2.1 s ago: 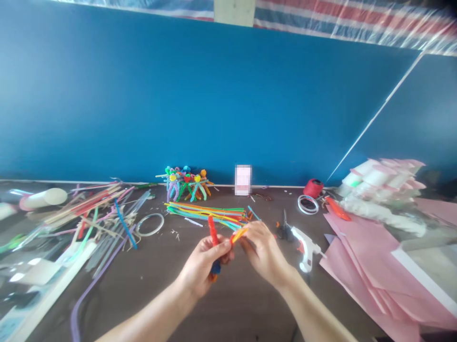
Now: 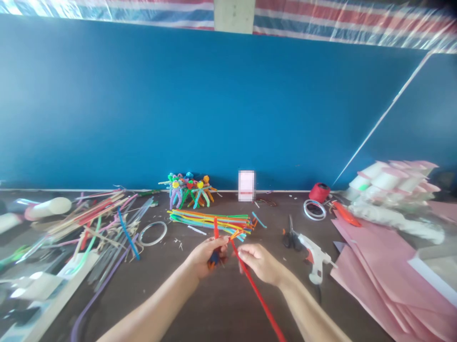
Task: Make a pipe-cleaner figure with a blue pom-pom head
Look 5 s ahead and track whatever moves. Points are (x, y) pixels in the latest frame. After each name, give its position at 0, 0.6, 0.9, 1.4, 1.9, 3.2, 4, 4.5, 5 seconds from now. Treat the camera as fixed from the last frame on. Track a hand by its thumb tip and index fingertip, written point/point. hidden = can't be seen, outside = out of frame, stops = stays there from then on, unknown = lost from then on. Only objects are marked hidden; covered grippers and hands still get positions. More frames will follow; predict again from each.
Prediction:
red and orange pipe-cleaner figure with blue pom-pom head: (223, 247) (224, 249) (228, 250) (228, 250) (223, 251) (224, 246) (228, 251) (231, 241) (230, 248)
left hand: (228, 237)/(223, 244) (229, 240)/(225, 247) (232, 244)/(229, 248) (232, 243)/(232, 247) (229, 250)/(226, 251) (230, 237)/(230, 240) (231, 240)/(231, 245) (230, 240)/(231, 240) (234, 249)/(233, 249)
right hand: (239, 251)/(240, 267) (238, 251)/(235, 243) (236, 253)/(234, 247) (231, 251)/(232, 246) (230, 252)/(231, 251) (237, 236)/(235, 238) (239, 238)/(237, 243) (240, 244)/(234, 247) (240, 242)/(243, 242)

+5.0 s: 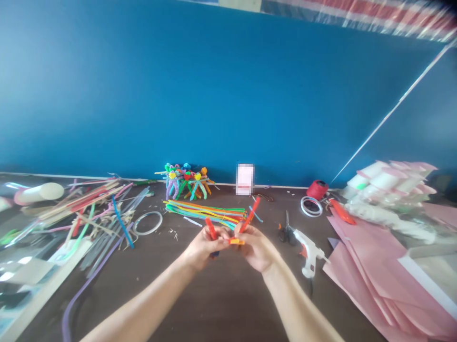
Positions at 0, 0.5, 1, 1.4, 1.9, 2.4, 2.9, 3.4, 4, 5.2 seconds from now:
red and orange pipe-cleaner figure with blue pom-pom head: (226, 240) (222, 235) (229, 244) (227, 241) (221, 240) (226, 238) (229, 236) (237, 234) (242, 237) (237, 229)
left hand: (230, 241)/(229, 241) (226, 232)/(224, 233) (229, 246)/(231, 248) (234, 246)/(233, 245) (229, 233)/(228, 235) (230, 242)/(230, 240) (214, 223)/(217, 219) (236, 241)/(242, 248) (239, 243)/(243, 245) (234, 237)/(236, 239)
right hand: (236, 235)/(239, 235) (233, 238)/(230, 240) (234, 236)/(236, 239) (234, 234)/(237, 237) (235, 235)/(234, 239) (238, 238)/(234, 241) (240, 236)/(240, 240) (241, 236)/(237, 239) (241, 231)/(243, 233) (237, 227)/(239, 228)

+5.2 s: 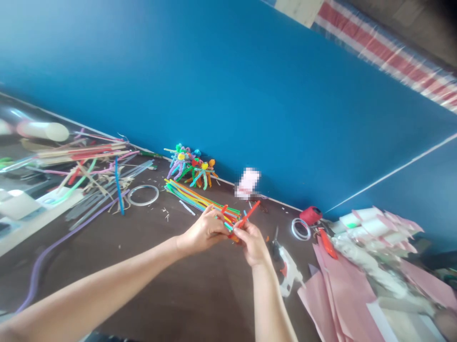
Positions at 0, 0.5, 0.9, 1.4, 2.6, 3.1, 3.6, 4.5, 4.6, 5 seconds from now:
red and orange pipe-cleaner figure with blue pom-pom head: (233, 229) (219, 222) (219, 218) (224, 221) (220, 221) (221, 221) (221, 220) (221, 229) stops
left hand: (229, 235)/(229, 238) (223, 218)/(223, 223) (221, 217)/(221, 218) (224, 225)/(226, 227) (223, 219)/(224, 219) (223, 221)/(225, 222) (224, 225)/(229, 224) (222, 224)/(228, 222) (224, 226)/(227, 224) (218, 213)/(219, 204)
right hand: (234, 227)/(235, 228) (227, 222)/(226, 224) (225, 227)/(222, 220) (231, 226)/(229, 225) (228, 227)/(225, 224) (227, 229)/(225, 227) (229, 226)/(227, 221) (240, 223)/(239, 220) (236, 224)/(235, 221) (240, 223)/(239, 221)

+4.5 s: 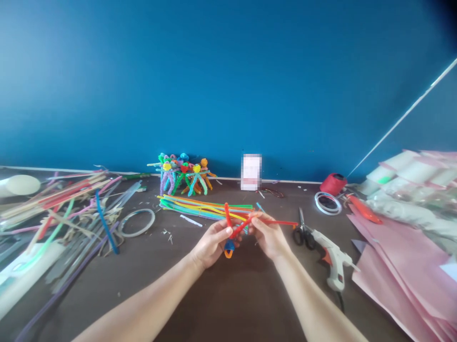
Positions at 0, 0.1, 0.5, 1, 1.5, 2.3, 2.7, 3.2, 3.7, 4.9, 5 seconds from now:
red and orange pipe-cleaner figure with blue pom-pom head: (233, 234) (230, 235) (232, 233) (230, 235) (228, 233) (236, 227) (231, 225) (235, 223) (241, 232) stops
left hand: (232, 228)/(239, 222) (235, 229)/(239, 224) (223, 215)/(222, 204) (241, 230)/(244, 230) (237, 224)/(239, 228) (242, 230)/(245, 232) (236, 224)/(237, 224) (240, 231)/(243, 233) (246, 237)/(247, 239) (242, 234)/(246, 235) (241, 231)/(243, 232)
right hand: (253, 219)/(251, 216) (249, 221)/(248, 218) (253, 219)/(251, 217) (242, 226)/(238, 220) (246, 228)/(238, 226) (249, 222)/(251, 224) (244, 229)/(241, 229) (246, 224)/(246, 226) stops

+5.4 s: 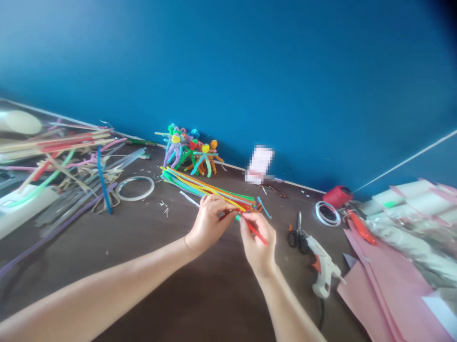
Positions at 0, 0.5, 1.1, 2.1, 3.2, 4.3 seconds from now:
red and orange pipe-cleaner figure with blue pom-pom head: (234, 214) (238, 213) (240, 219) (241, 221) (234, 213) (232, 214)
left hand: (236, 211)/(237, 212) (239, 221)/(241, 227) (241, 221)/(242, 222) (241, 222)/(243, 223) (234, 212)/(234, 215) (231, 213)/(231, 217)

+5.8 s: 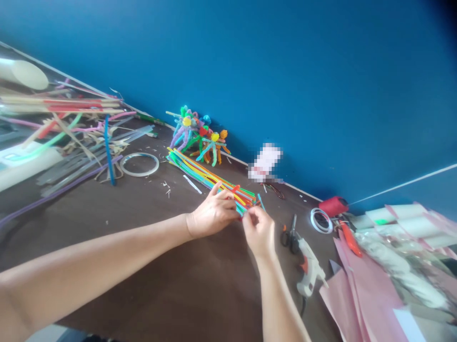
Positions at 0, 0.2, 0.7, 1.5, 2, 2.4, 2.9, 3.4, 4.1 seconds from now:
red and orange pipe-cleaner figure with blue pom-pom head: (236, 201) (242, 218) (236, 209) (230, 212) (225, 218) (225, 220) (234, 211) (235, 211) (234, 207)
left hand: (239, 216)/(237, 220) (242, 223)/(242, 224) (239, 210)/(237, 213) (243, 210)/(240, 211) (240, 208)/(236, 215) (240, 212)/(237, 219) (242, 215)/(240, 217) (237, 213)/(235, 217) (236, 211)/(234, 213)
right hand: (247, 215)/(245, 221) (245, 213)/(246, 219) (241, 211)/(241, 218) (241, 212)/(243, 217) (243, 212)/(242, 207) (240, 214)/(240, 210) (242, 213)/(242, 212) (242, 214)/(240, 216) (240, 211)/(239, 210)

